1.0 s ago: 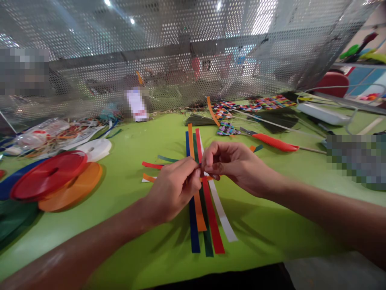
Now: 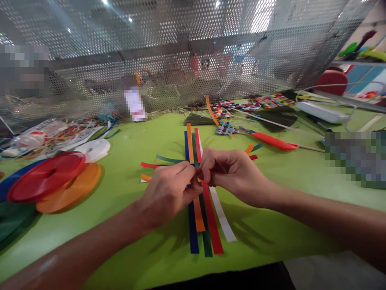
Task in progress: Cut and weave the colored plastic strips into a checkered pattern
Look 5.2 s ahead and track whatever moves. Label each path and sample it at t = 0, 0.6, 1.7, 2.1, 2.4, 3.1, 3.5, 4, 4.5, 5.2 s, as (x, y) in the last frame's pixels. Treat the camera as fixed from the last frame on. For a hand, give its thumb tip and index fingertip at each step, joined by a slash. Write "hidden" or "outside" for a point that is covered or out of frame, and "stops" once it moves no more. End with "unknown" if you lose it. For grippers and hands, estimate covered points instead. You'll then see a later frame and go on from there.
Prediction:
tiny thin piece of plastic strip: (198, 171) (186, 149) (201, 163) (202, 166) (200, 165) (195, 169) (187, 157) (200, 159) (201, 158) (197, 165)
left hand: (198, 176)/(194, 187) (188, 149)/(192, 161) (203, 168)/(205, 176) (203, 169)/(205, 175) (202, 167)/(204, 176) (193, 170)/(194, 178) (187, 156)/(189, 163) (197, 163)/(201, 163) (197, 166)/(197, 161) (194, 166)/(199, 171)
right hand: (206, 178)/(208, 185) (207, 167)/(206, 149) (202, 162)/(206, 156) (204, 164)/(215, 162) (205, 167)/(223, 167) (202, 177)/(211, 180) (205, 176)/(195, 168) (203, 161)/(206, 162) (202, 161)/(205, 161) (198, 170)/(205, 170)

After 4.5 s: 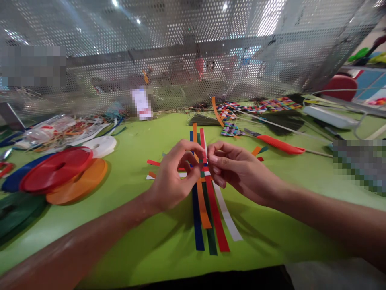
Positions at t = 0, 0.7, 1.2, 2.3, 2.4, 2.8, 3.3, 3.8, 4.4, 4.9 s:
tiny thin piece of plastic strip: (207, 156) (204, 163) (203, 164) stops
left hand: (204, 165)/(204, 159) (200, 164)/(205, 169) (202, 164)/(206, 172) stops
right hand: (209, 159)/(212, 159) (206, 168)/(212, 168) (207, 171)/(216, 171) (208, 170)/(215, 171) (207, 170)/(216, 171) (208, 170)/(219, 172) (207, 174)/(220, 173) (207, 171)/(216, 173) (207, 174)/(219, 173) (208, 173)/(220, 174)

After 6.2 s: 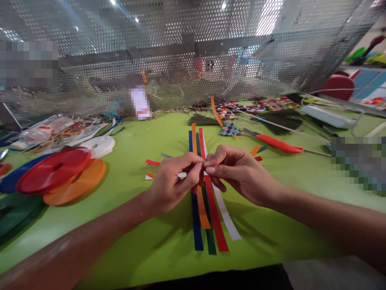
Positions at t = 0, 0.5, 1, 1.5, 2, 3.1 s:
tiny thin piece of plastic strip: (203, 164) (205, 161) (209, 163) (208, 163) (208, 168) (210, 173)
left hand: (202, 165)/(208, 173) (205, 161)/(210, 168) (210, 161)/(208, 174) (212, 162)/(210, 177) (216, 171)/(208, 182) (212, 175)/(207, 185)
right hand: (207, 171)/(219, 171) (208, 167)/(215, 167) (210, 167)/(214, 164) (207, 167)/(214, 165) (206, 172)/(215, 170) (208, 181)/(214, 175)

